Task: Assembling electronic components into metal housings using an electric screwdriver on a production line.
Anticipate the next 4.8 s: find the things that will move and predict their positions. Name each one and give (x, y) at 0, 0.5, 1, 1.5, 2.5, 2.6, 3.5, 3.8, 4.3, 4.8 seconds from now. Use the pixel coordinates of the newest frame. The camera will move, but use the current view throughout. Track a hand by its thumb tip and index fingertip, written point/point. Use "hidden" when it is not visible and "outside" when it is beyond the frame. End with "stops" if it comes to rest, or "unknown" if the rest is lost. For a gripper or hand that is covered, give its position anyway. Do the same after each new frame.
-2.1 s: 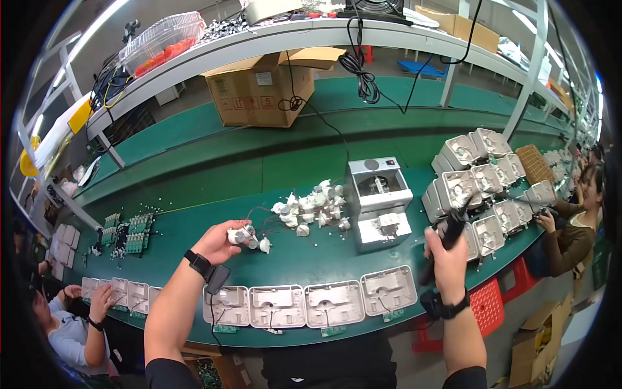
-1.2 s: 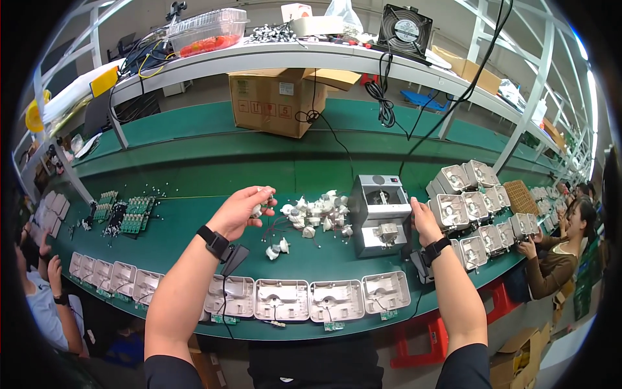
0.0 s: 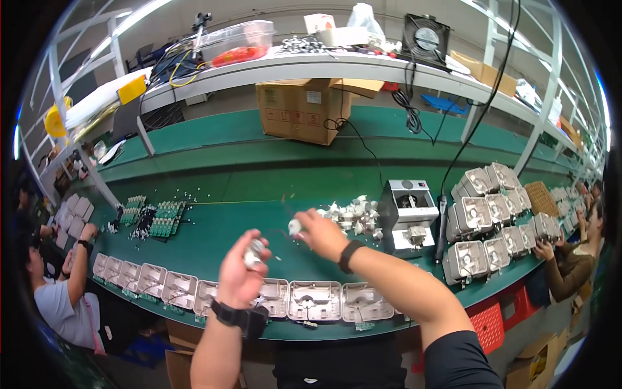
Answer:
small white motor with wires: (295, 228) (372, 287) (382, 327) (384, 339) (406, 295) stops
small white motor with wires: hidden hidden hidden hidden (357, 348) (357, 348) (363, 337) (369, 344) (365, 343) (359, 305)
small white motor with wires: hidden hidden hidden hidden (343, 352) (343, 352) (345, 347) (347, 355) (342, 346) (316, 347)
left hand: (244, 233)/(256, 234) (336, 285)/(354, 290) (371, 335)/(384, 334) (374, 343)/(385, 344) (344, 337)/(371, 337) (344, 337)/(372, 337) (340, 334)/(368, 326) (353, 344)/(373, 337) (352, 345)/(359, 339) (320, 355)/(326, 344)
right hand: (298, 235)/(298, 219) (354, 303)/(359, 266) (375, 345)/(388, 316) (382, 351)/(385, 336) (404, 302)/(410, 291) (404, 301)/(411, 291) (373, 344)/(371, 333) (375, 344)/(373, 331) (366, 348)/(368, 331) (365, 314)/(363, 305)

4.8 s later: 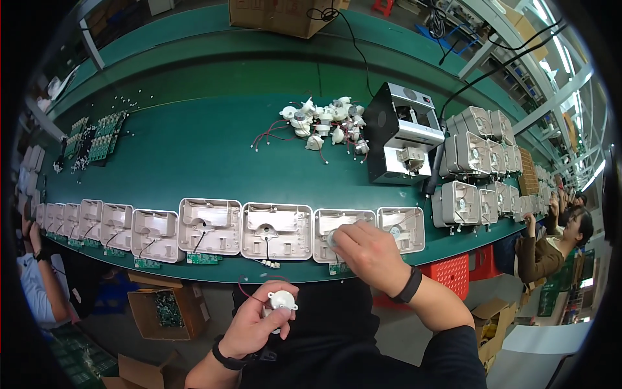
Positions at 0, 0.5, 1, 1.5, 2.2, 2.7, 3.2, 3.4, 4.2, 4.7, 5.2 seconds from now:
small white motor with wires: (282, 301) (287, 288) (283, 295) (288, 287) (262, 235) (262, 233) (268, 229) stops
small white motor with wires: hidden hidden hidden hidden hidden hidden (235, 299) (243, 305) (282, 308) (198, 236) (196, 227)
left hand: (287, 309)/(293, 292) (286, 292)/(292, 274) (272, 291)/(280, 278) (291, 298)/(279, 278) (266, 247)/(262, 231) (265, 248)/(256, 221) (227, 271)/(240, 269) (236, 279)/(249, 273) (280, 314)/(279, 290) (195, 246)/(197, 228) (191, 239)/(187, 217)
right hand: (341, 251)/(340, 240) (310, 296)/(307, 270) (288, 305)/(280, 282) (289, 294)/(295, 278) (287, 305)/(286, 288) (288, 311)/(291, 297) (276, 315)/(274, 288) (265, 314)/(264, 293) (283, 289)/(277, 289) (363, 279)/(363, 257) (436, 158)/(448, 147)

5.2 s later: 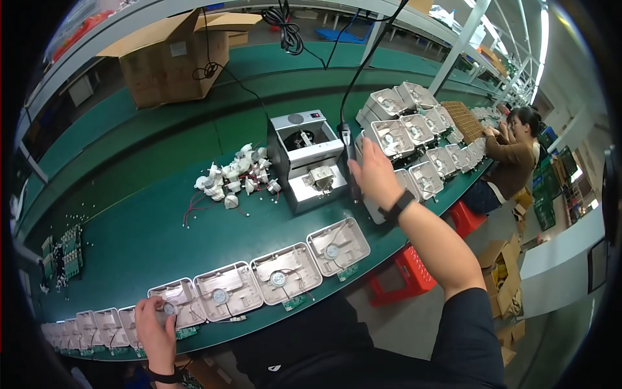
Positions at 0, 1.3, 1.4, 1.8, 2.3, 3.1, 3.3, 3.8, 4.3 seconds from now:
black corded electric screwdriver: (351, 160) (397, 180) (398, 173) (364, 133) (396, 194) (394, 163) (368, 139) (383, 197) (378, 197)
small white motor with wires: (169, 308) (173, 304) (174, 302) (176, 302) (175, 302) (175, 303) (176, 303) (188, 299) (188, 300)
left hand: (170, 320)/(159, 302) (176, 316)/(165, 300) (177, 315)/(166, 298) stops
right hand: (352, 161)/(360, 145) (389, 165)/(392, 162) (388, 157)/(391, 154) (350, 115)/(353, 112) (384, 183)/(386, 174) (368, 154)/(373, 148) (351, 125)/(354, 125) (363, 192)/(368, 180) (358, 195)/(364, 185)

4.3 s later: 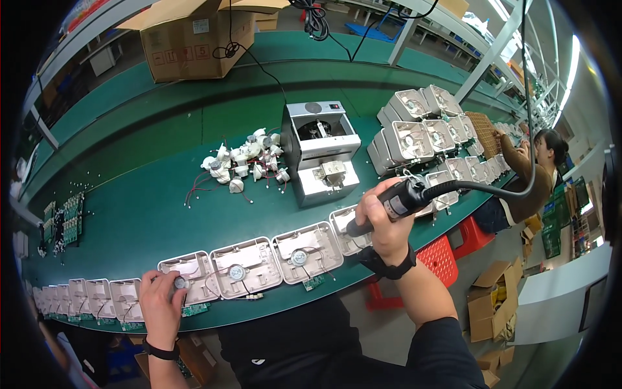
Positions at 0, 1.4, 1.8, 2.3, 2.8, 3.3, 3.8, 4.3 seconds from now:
black corded electric screwdriver: (389, 206) (374, 236) (358, 245) (333, 247) (442, 222) (431, 215) (425, 215) (440, 223)
right hand: (368, 201)/(376, 191) (347, 235)/(357, 215) (324, 245)/(338, 227) (299, 248)/(310, 234) (429, 210)/(434, 193) (411, 203)/(424, 195) (404, 204)/(415, 196) (419, 204)/(430, 194)

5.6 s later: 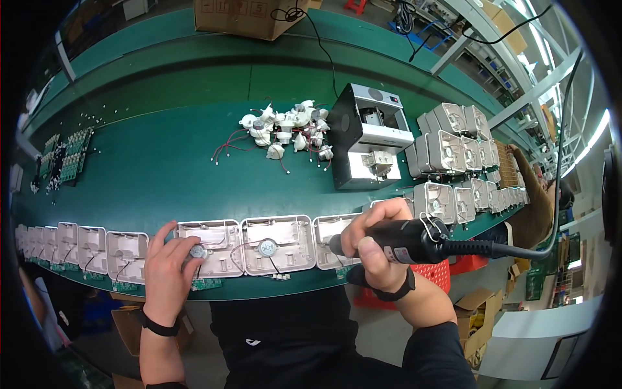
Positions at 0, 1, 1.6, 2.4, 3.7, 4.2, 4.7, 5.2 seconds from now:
black corded electric screwdriver: (391, 241) (445, 151) (339, 236) (459, 159) (290, 247) (453, 183) (424, 182) (214, 240)
right hand: (358, 246)/(373, 219) (435, 135)/(437, 131) (297, 248)/(316, 211) (450, 139)/(455, 133) (251, 254)/(265, 224) (440, 163)/(447, 154) (414, 158)/(414, 151) (181, 249)/(186, 219)

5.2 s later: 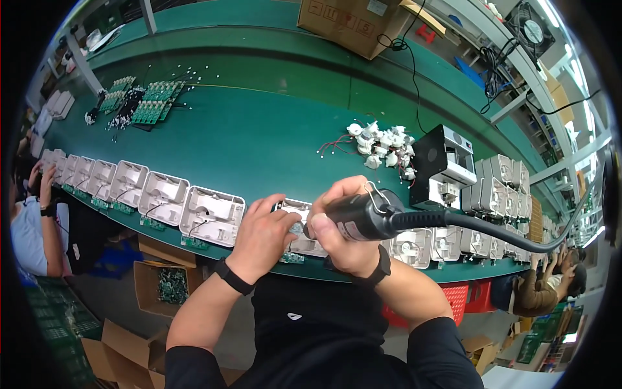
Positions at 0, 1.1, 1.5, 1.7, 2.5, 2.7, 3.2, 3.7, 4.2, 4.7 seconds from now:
black corded electric screwdriver: (352, 218) (509, 198) (500, 199) (500, 184) (339, 217) (320, 208) (314, 206) (310, 209) (293, 200) (315, 178)
left hand: (293, 235)/(297, 217) (315, 282)/(316, 257) (326, 277)/(328, 254) (326, 273)/(333, 255) (329, 269)/(336, 254) (327, 272)/(330, 265) (329, 273)/(330, 268) (328, 274)/(329, 270) (321, 273)/(323, 266) (317, 267)/(327, 253)
right hand: (312, 220)/(330, 196) (508, 180)/(508, 178) (497, 177)/(495, 179) (502, 167)/(501, 168) (297, 222)/(319, 192) (281, 214)/(296, 189) (276, 212)/(291, 186) (274, 215)/(288, 191) (262, 205)/(275, 183) (288, 188)/(310, 168)

